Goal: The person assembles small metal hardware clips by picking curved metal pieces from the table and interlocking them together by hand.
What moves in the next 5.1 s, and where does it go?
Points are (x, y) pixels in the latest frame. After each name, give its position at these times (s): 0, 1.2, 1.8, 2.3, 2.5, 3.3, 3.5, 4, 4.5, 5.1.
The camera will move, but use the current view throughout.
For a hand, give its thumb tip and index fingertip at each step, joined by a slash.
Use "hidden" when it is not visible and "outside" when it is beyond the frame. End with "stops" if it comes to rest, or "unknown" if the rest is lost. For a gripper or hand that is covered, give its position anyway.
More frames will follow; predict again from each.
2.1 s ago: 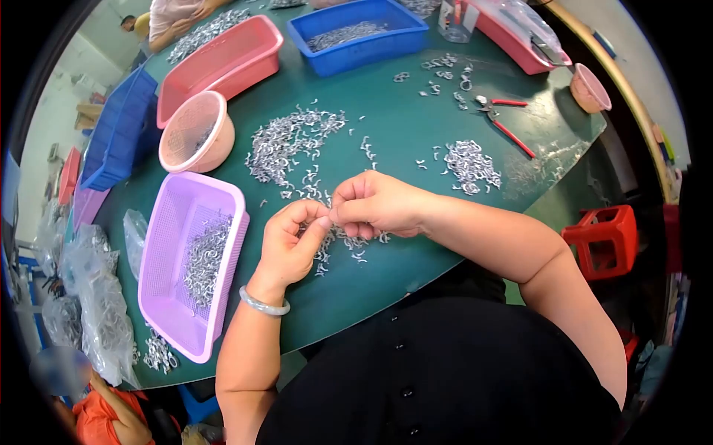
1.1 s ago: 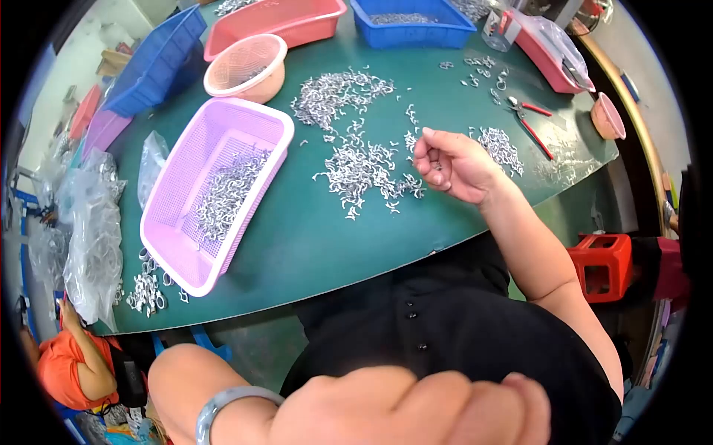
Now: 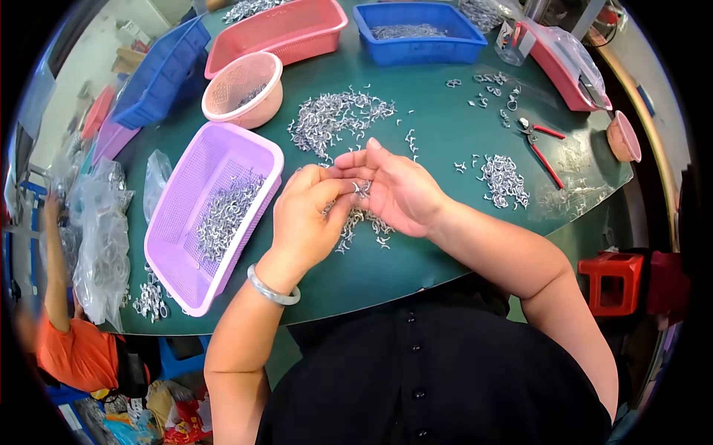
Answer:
handful of curved metal pieces: (363, 189) (371, 186) (367, 193) (369, 195) (367, 194) (369, 197) (370, 199) (371, 201) (372, 208) (501, 196)
left hand: (347, 198)/(350, 187) (318, 184)/(326, 185) (350, 203)/(358, 188) (354, 205)/(362, 191) (349, 201)/(354, 192) (333, 184)/(339, 185) (325, 180)/(333, 183) (328, 182)/(335, 183) (336, 184)/(344, 187) (341, 190)/(349, 191)
right hand: (374, 139)/(344, 163) (371, 156)/(353, 168) (370, 157)/(352, 164) (368, 161)/(350, 168) (367, 159)/(350, 167) (360, 172)/(347, 179) (359, 176)/(348, 182) (359, 179)/(350, 186) (354, 187)/(353, 195) (492, 173)/(491, 181)

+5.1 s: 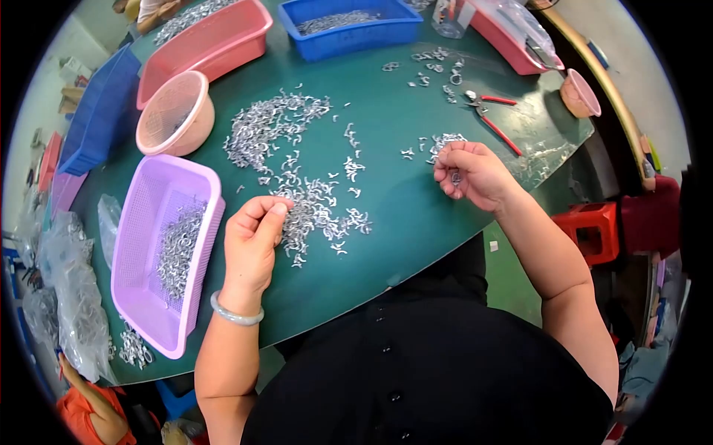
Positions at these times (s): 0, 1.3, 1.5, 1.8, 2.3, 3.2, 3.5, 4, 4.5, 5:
handful of curved metal pieces: (456, 178) (423, 212) (359, 240) (344, 241) (341, 243) (330, 225) (325, 228) (318, 243) (326, 249) (327, 250)
small curved metal clip: hidden (394, 193) (327, 225) (314, 225) (311, 225) (279, 237) hidden hidden hidden hidden
left hand: (282, 205)/(290, 204) (310, 221)/(314, 213) (315, 231)/(319, 222) (307, 229)/(311, 223) (303, 229)/(310, 222) (272, 217)/(281, 208) (303, 228)/(308, 213) (302, 225)/(304, 224) (290, 221)/(296, 217) (295, 224)/(300, 222)
right hand: (442, 155)/(442, 164) (404, 192)/(404, 199) (339, 220)/(338, 229) (324, 218)/(325, 228) (322, 222)/(323, 228) (330, 190)/(312, 203) (329, 189)/(306, 201) (319, 202)/(296, 214) (307, 221)/(305, 231) (311, 222)/(310, 230)

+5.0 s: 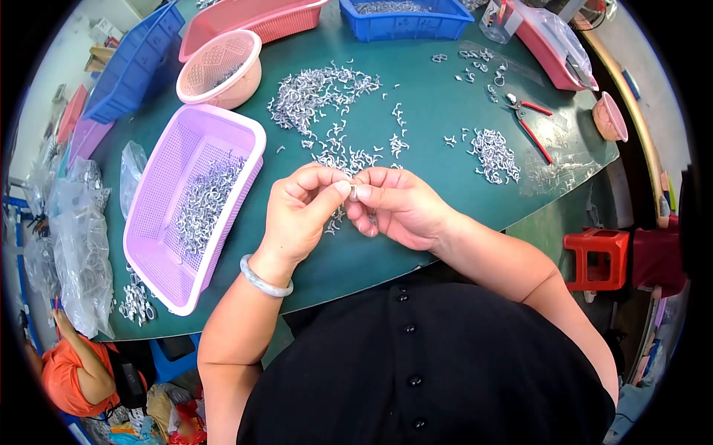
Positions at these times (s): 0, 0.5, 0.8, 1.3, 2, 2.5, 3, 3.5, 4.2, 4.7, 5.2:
handful of curved metal pieces: (372, 215) (374, 211) (374, 199) (375, 191) (379, 191) (376, 192) hidden hidden hidden hidden hidden
small curved metal clip: (353, 190) (330, 175) (318, 172) hidden hidden hidden hidden hidden hidden hidden hidden
small curved metal clip: hidden hidden hidden hidden hidden hidden (357, 185) (370, 185) (364, 184) (335, 173) (329, 187)
left hand: (344, 185)/(350, 183) (322, 170)/(331, 174) (316, 165)/(326, 162) (361, 203)/(366, 191) (353, 197)/(357, 187) (348, 188)/(349, 181) (349, 189)/(347, 184) (330, 174)/(330, 165) (355, 193)/(354, 186) (329, 172)/(332, 173) (322, 175)/(326, 176)
right hand: (361, 184)/(358, 193) (370, 178)/(357, 184) (380, 161)/(359, 169) (388, 155)/(361, 162) (382, 162)/(360, 163) (377, 169)/(358, 164) (368, 189)/(360, 173) (379, 185)/(369, 170) (372, 191)/(360, 160) (380, 195)/(365, 168) (383, 192)/(365, 150)

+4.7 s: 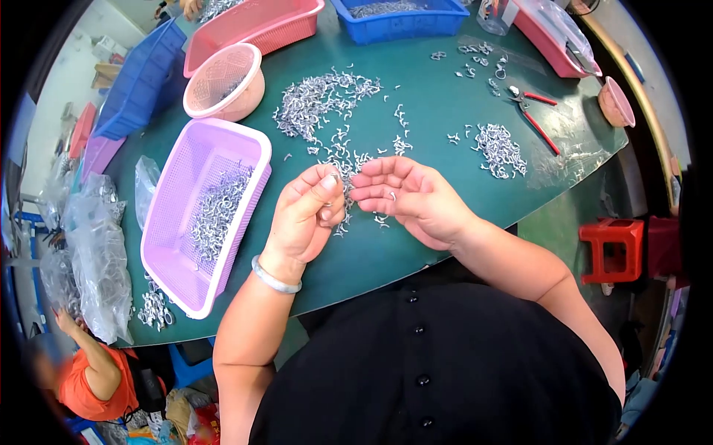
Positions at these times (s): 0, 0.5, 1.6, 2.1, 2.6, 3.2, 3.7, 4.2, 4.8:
left hand: (331, 178)/(334, 178) (324, 181)/(328, 181) (338, 175)/(348, 179) (359, 192)/(361, 194) (336, 182)/(342, 189) (206, 184)/(205, 186) (216, 207)/(213, 196) (328, 216)/(323, 203) (332, 164)/(332, 156)
right hand: (382, 197)/(366, 171) (384, 194)/(365, 154) (381, 196)/(355, 138) (377, 200)/(345, 149) (388, 214)/(372, 183) (378, 183)/(367, 179) (356, 202)/(338, 188) (358, 184)/(348, 178) (362, 127)/(356, 129)

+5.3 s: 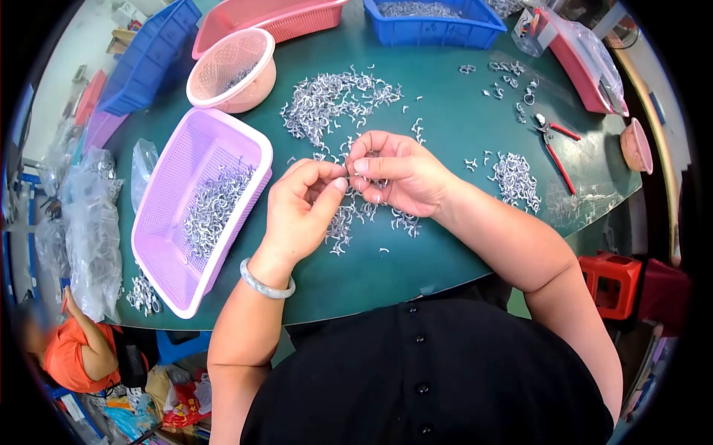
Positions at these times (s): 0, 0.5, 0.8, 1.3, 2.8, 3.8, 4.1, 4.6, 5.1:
handful of curved metal pieces: (378, 180) (372, 181) (371, 185) (373, 195) (364, 181) (378, 191) stops
left hand: (341, 184)/(344, 175) (343, 187)/(347, 170) (342, 182)/(343, 178) (330, 175)/(333, 177) (349, 188)/(350, 183) (328, 174)/(337, 181) (326, 173)/(330, 176) (351, 190)/(352, 177) (343, 176)/(344, 183)
right hand: (358, 165)/(359, 157) (354, 168)/(344, 157) (353, 173)/(341, 161) (353, 170)/(348, 176) (363, 193)/(339, 173) (357, 168)/(354, 175) (357, 163)/(350, 178) (359, 150)/(344, 171) (356, 155)/(344, 177)

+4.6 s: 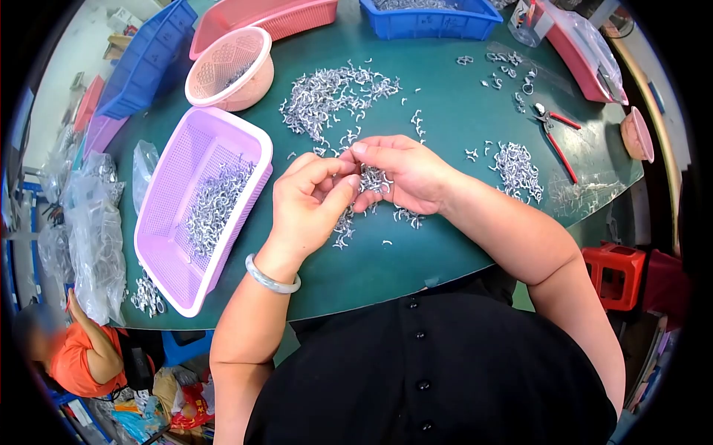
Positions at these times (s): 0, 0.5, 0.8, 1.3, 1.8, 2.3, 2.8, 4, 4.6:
handful of curved metal pieces: (374, 180) (375, 182) (382, 190) (381, 177) (380, 175) (380, 173) (381, 172) (379, 156) (378, 171)
small curved metal clip: hidden (347, 174) (345, 172) (348, 173) (343, 171) (333, 165) hidden hidden hidden
left hand: (352, 182)/(353, 169) (343, 168)/(345, 175) (338, 169)/(339, 173) (341, 172)/(342, 168) (331, 166)/(336, 165) (321, 165)/(327, 162) (314, 162)/(324, 156) (341, 166)/(345, 170) (344, 171)/(348, 171)
right hand: (358, 142)/(344, 163) (356, 146)/(344, 169) (354, 165)/(349, 175) (353, 171)/(353, 170) (353, 173)/(354, 170) (357, 172)/(356, 167) stops

